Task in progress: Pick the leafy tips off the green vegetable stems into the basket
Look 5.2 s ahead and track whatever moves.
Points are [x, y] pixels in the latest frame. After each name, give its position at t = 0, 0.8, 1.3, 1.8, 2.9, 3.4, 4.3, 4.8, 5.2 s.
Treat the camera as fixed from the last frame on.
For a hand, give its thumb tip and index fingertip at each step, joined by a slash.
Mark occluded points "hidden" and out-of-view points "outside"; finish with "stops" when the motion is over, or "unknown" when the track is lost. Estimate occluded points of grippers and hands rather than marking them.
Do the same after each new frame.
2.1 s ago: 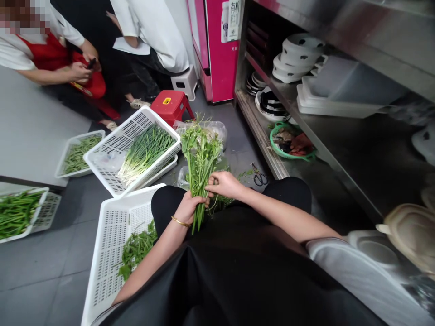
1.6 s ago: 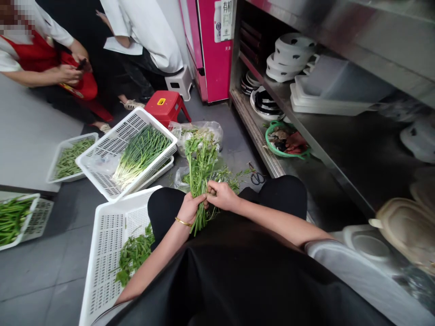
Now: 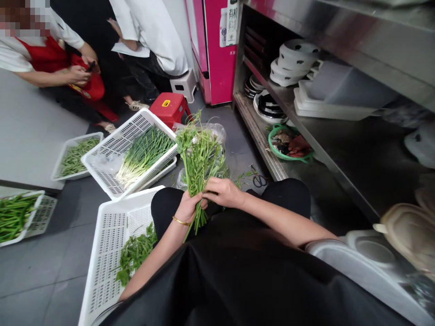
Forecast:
bunch of leafy green vegetable stems: [197, 168] [198, 174] [204, 176] [205, 176] [202, 172] [189, 172] [190, 172] [190, 171] [197, 170]
left hand: [206, 193]/[203, 192] [210, 194]/[207, 190] [213, 198]/[209, 192] [214, 197]/[208, 191] [208, 196]/[203, 190] [198, 197]/[197, 190] [199, 195]/[202, 193] [200, 198]/[200, 191] [208, 200]/[206, 197]
right hand: [204, 197]/[209, 199] [208, 186]/[212, 189] [206, 198]/[210, 198] [225, 161]/[228, 164] [208, 180]/[208, 182] [249, 163]/[251, 173] [230, 168]/[225, 170] [233, 181]/[234, 182] [212, 157]/[218, 167]

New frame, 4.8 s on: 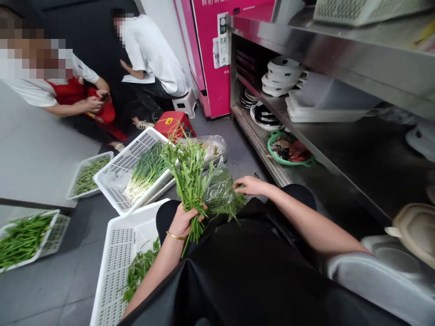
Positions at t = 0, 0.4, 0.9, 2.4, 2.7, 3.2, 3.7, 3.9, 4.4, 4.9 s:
bunch of leafy green vegetable stems: [190, 184] [197, 182] [196, 184] [201, 186] [201, 186] [192, 191] [199, 178] [202, 184] [197, 175] [201, 185]
left hand: [200, 209]/[200, 203] [208, 211]/[207, 208] [206, 210]/[204, 199] [207, 211]/[203, 206] [210, 209]/[208, 203] [201, 211]/[196, 208] [213, 201]/[210, 201] [216, 213]/[216, 203] [209, 197]/[207, 197] [211, 213]/[215, 217]
right hand: [233, 190]/[234, 191] [208, 170]/[215, 179] [226, 177]/[226, 183] [217, 169]/[225, 174] [220, 171]/[225, 175] [266, 146]/[263, 156] [204, 175]/[210, 159] [215, 176]/[212, 166] [206, 192]/[207, 178] [199, 197]/[200, 192]

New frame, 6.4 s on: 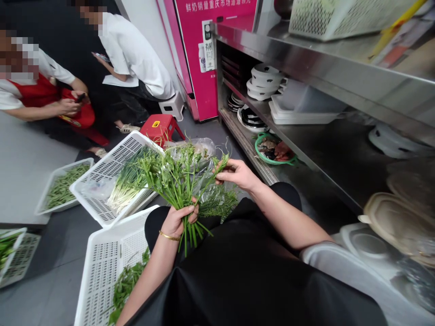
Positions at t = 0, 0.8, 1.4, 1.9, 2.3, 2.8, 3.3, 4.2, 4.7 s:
bunch of leafy green vegetable stems: [178, 189] [179, 191] [150, 192] [182, 186] [177, 190] [170, 189] [183, 188] [185, 193] [185, 191]
left hand: [194, 208]/[196, 202] [192, 213]/[197, 207] [169, 214]/[172, 206] [199, 205]/[203, 192] [195, 208]/[198, 195] [191, 209]/[192, 196] [202, 209]/[203, 198] [198, 212]/[203, 195] [198, 208]/[200, 198]
right hand: [216, 177]/[215, 172] [213, 182]/[224, 185] [226, 187]/[233, 190] [200, 177]/[197, 168] [207, 175]/[212, 177] [276, 136]/[273, 141] [192, 183]/[199, 181] [212, 158]/[214, 160] [265, 152]/[268, 157]

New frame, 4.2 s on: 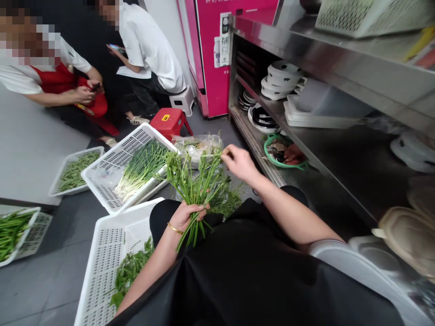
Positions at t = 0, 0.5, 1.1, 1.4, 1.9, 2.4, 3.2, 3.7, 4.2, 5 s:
bunch of leafy green vegetable stems: [193, 188] [193, 185] [200, 191] [202, 190] [198, 191] [201, 194] [207, 198] [207, 187] [206, 188] [189, 189]
left hand: [205, 207]/[210, 192] [204, 204]/[207, 194] [214, 207]/[213, 207] [214, 206]/[214, 206] [206, 212]/[212, 196] [209, 217]/[217, 201] [211, 220]/[218, 206] [195, 205]/[200, 203] [191, 202]/[194, 189] [199, 212]/[206, 197]
right hand: [223, 155]/[224, 157] [277, 153]/[280, 158] [207, 179]/[209, 181] [210, 183]/[212, 184] [315, 116]/[309, 118] [216, 166]/[218, 165] [218, 164]/[217, 166] [280, 162]/[279, 171] [237, 176]/[231, 175] [227, 164]/[224, 150]

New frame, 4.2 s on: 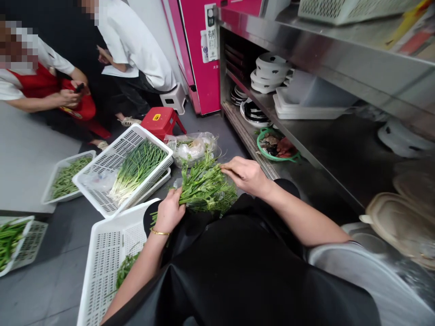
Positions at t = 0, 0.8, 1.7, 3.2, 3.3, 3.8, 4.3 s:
bunch of leafy green vegetable stems: [197, 187] [178, 189] [172, 186] [178, 190] [178, 191] [180, 191] [164, 191]
left hand: [182, 202]/[186, 189] [189, 211]/[196, 196] [178, 211]/[188, 196] [195, 209]/[197, 192] [196, 209]/[198, 193] [197, 208]/[200, 196] [182, 210]/[186, 192]
right hand: [223, 174]/[218, 173] [208, 163]/[206, 148] [226, 154]/[227, 148] [192, 172]/[190, 171] [191, 169]/[190, 168] [193, 168]/[196, 170] [236, 203]/[242, 202]

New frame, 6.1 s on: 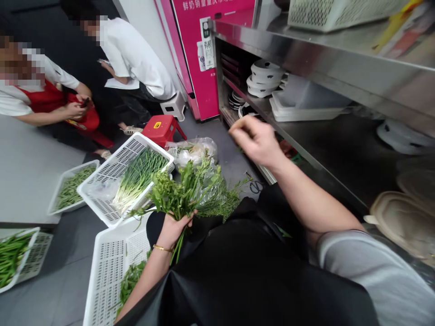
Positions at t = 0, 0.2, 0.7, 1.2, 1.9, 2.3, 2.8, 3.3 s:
bunch of leafy green vegetable stems: [180, 198] [182, 198] [186, 196] [152, 195] [160, 199] [181, 194] [171, 191] [160, 182]
left hand: [195, 212]/[196, 213] [197, 213]/[198, 211] [197, 213]/[197, 218] [169, 215]/[175, 203] [177, 217]/[182, 201] [194, 213]/[198, 198] [186, 205]/[188, 189] [187, 189]/[181, 176]
right hand: [233, 135]/[226, 135] [212, 166]/[208, 165] [217, 157]/[215, 159] [236, 177]/[237, 176] [220, 153]/[223, 160] [198, 151]/[199, 161] [238, 151]/[233, 155] [193, 212]/[198, 207]

